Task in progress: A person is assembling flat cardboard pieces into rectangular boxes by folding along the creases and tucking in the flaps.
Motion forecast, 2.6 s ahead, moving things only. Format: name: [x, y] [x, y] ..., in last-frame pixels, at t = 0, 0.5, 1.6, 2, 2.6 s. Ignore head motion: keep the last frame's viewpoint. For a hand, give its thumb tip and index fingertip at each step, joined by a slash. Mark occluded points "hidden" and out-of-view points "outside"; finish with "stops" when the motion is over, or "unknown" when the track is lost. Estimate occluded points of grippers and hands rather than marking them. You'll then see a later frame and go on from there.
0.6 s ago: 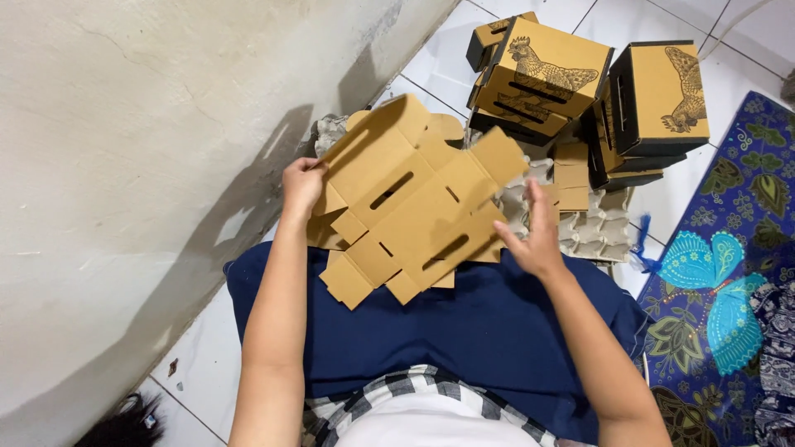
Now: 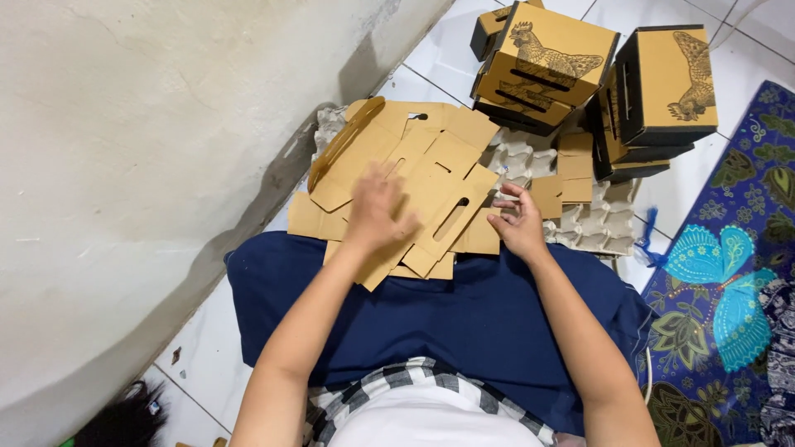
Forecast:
flat brown cardboard box blank with handle slots: [404, 189] [400, 186] [379, 178] [380, 174] [378, 170]
left hand: [412, 215]/[400, 178] [451, 254]/[447, 204] [432, 250]/[428, 197] [417, 228]/[416, 212] [421, 207]/[422, 202]
right hand: [488, 218]/[505, 184] [466, 239]/[463, 217] [448, 210]/[439, 196] [424, 228]/[434, 213] [431, 207]/[430, 205]

